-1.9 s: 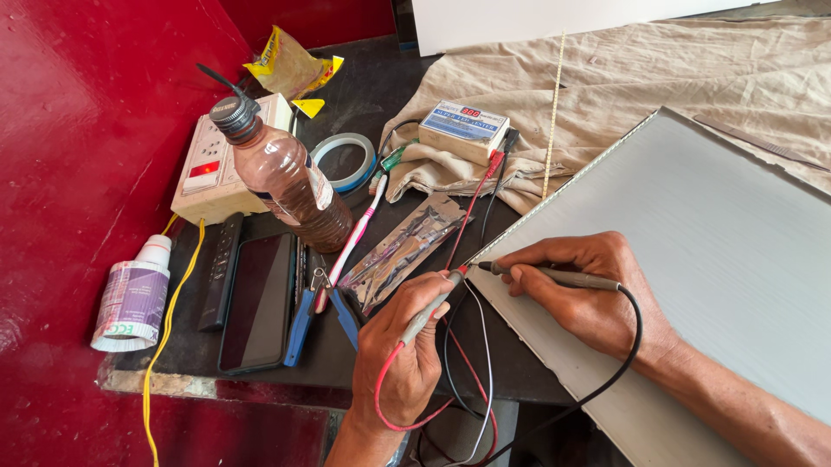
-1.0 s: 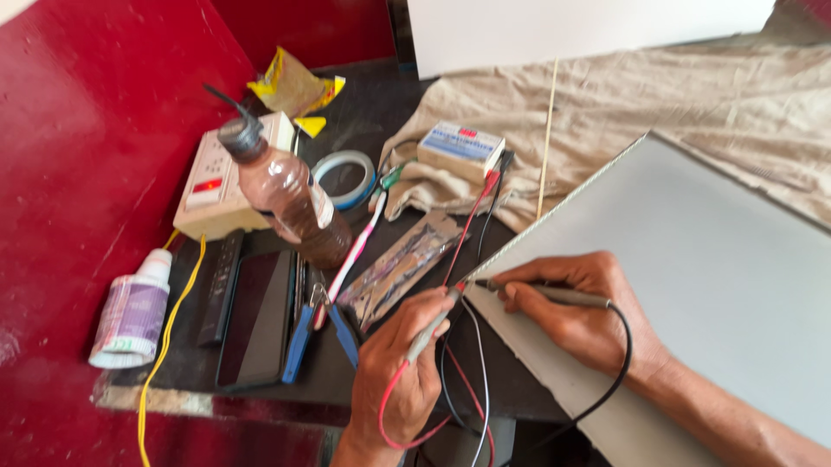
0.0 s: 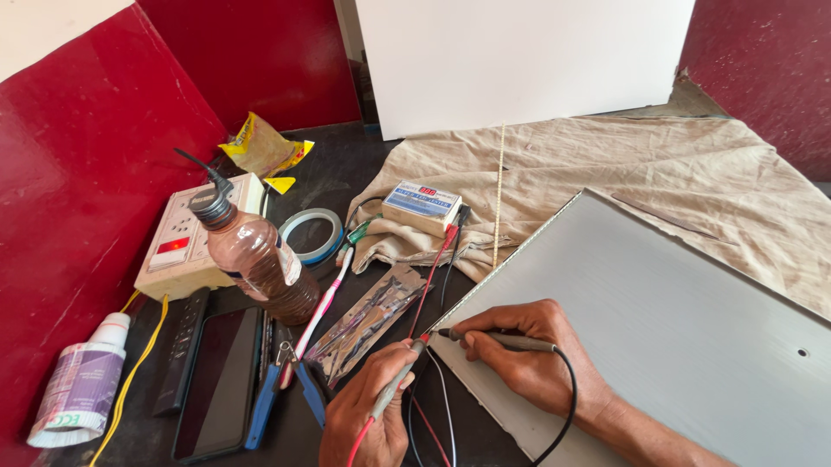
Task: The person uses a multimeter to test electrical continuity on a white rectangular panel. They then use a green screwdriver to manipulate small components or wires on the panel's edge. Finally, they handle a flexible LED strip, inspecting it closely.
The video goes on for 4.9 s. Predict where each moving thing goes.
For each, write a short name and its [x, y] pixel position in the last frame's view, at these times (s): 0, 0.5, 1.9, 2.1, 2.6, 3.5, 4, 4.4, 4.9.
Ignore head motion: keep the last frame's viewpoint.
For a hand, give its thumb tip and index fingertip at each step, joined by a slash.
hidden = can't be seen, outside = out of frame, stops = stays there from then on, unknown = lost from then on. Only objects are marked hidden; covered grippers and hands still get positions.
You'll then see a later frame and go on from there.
red and grey test probe: [397, 379] [393, 382] [401, 374] [400, 374] [388, 379] [463, 347] [492, 305] [492, 308] [475, 315]
left hand: [401, 372]/[407, 351] [397, 370]/[406, 358] [404, 369]/[410, 346] [405, 369]/[409, 347] [400, 369]/[401, 348] [443, 388]/[441, 351] [170, 280]/[150, 257] [179, 282]/[167, 266] [231, 366]/[226, 361]
right hand: [469, 342]/[455, 332] [468, 341]/[454, 330] [472, 339]/[460, 331] [471, 339]/[460, 329] [483, 331]/[469, 328] [503, 392]/[489, 375] [499, 342]/[475, 333] [495, 334]/[477, 325] [479, 350]/[453, 340]

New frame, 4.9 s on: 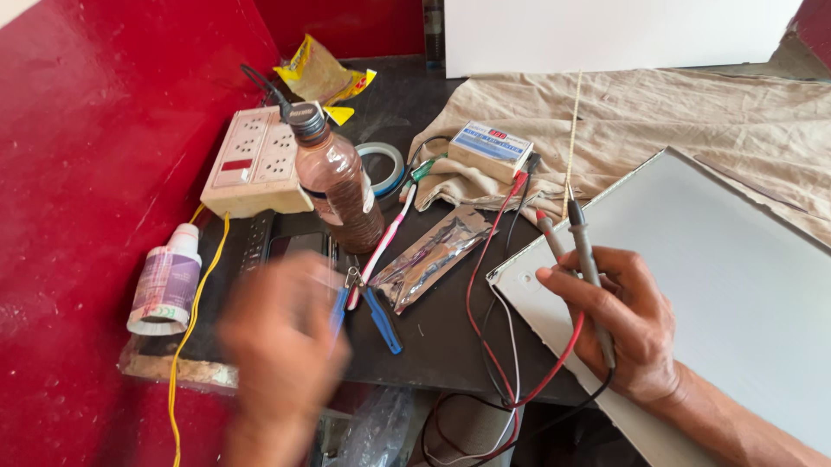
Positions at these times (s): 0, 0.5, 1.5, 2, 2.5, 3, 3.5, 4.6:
red and grey test probe: [558, 252] [472, 269] [440, 273] [453, 257] [429, 248] stops
black and grey test probe: [588, 270] [492, 295] [466, 317] [476, 290] [455, 272] stops
green screwdriver: [422, 170] [422, 170] [422, 170] [422, 170] [422, 170] [422, 170] [422, 170] [586, 164]
left hand: [320, 278]/[316, 272] [550, 357]/[477, 272] [433, 346]/[405, 301] [503, 362]/[499, 328] [488, 316]/[473, 306] [480, 306]/[480, 284] [491, 325]/[497, 298] [476, 315]/[482, 288]
right hand: [562, 285]/[546, 271] [519, 350]/[502, 278] [542, 283]/[522, 259] [574, 235]/[557, 221] [568, 239]/[551, 226] [558, 236]/[545, 227] [449, 178]/[435, 169] [563, 179]/[576, 135]

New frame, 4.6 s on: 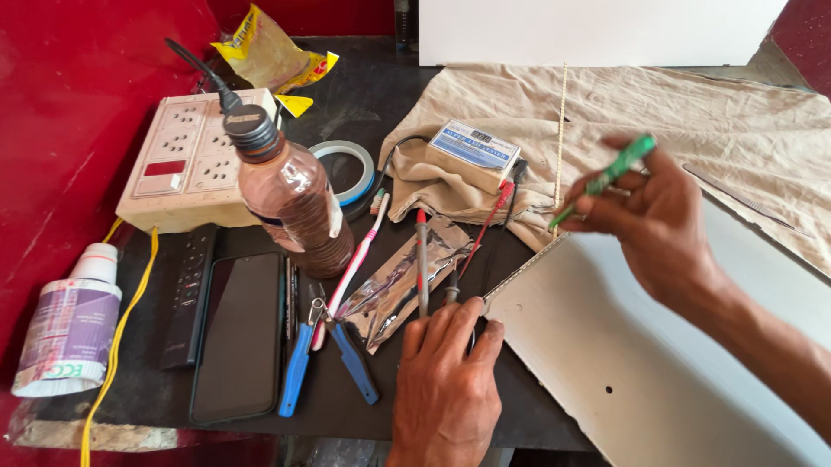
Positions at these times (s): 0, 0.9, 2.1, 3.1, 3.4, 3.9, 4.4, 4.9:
green screwdriver: [605, 178] [554, 229] [543, 232] [532, 240] [531, 241] stops
left hand: [487, 354]/[494, 322] [484, 342]/[491, 317] [477, 338]/[484, 314] stops
right hand: [586, 196]/[599, 145] [547, 243]/[554, 199] [538, 243]/[548, 209] [528, 250]/[534, 220] [527, 253]/[533, 224] [526, 254]/[536, 228] [523, 256]/[530, 230] [523, 256]/[528, 233]

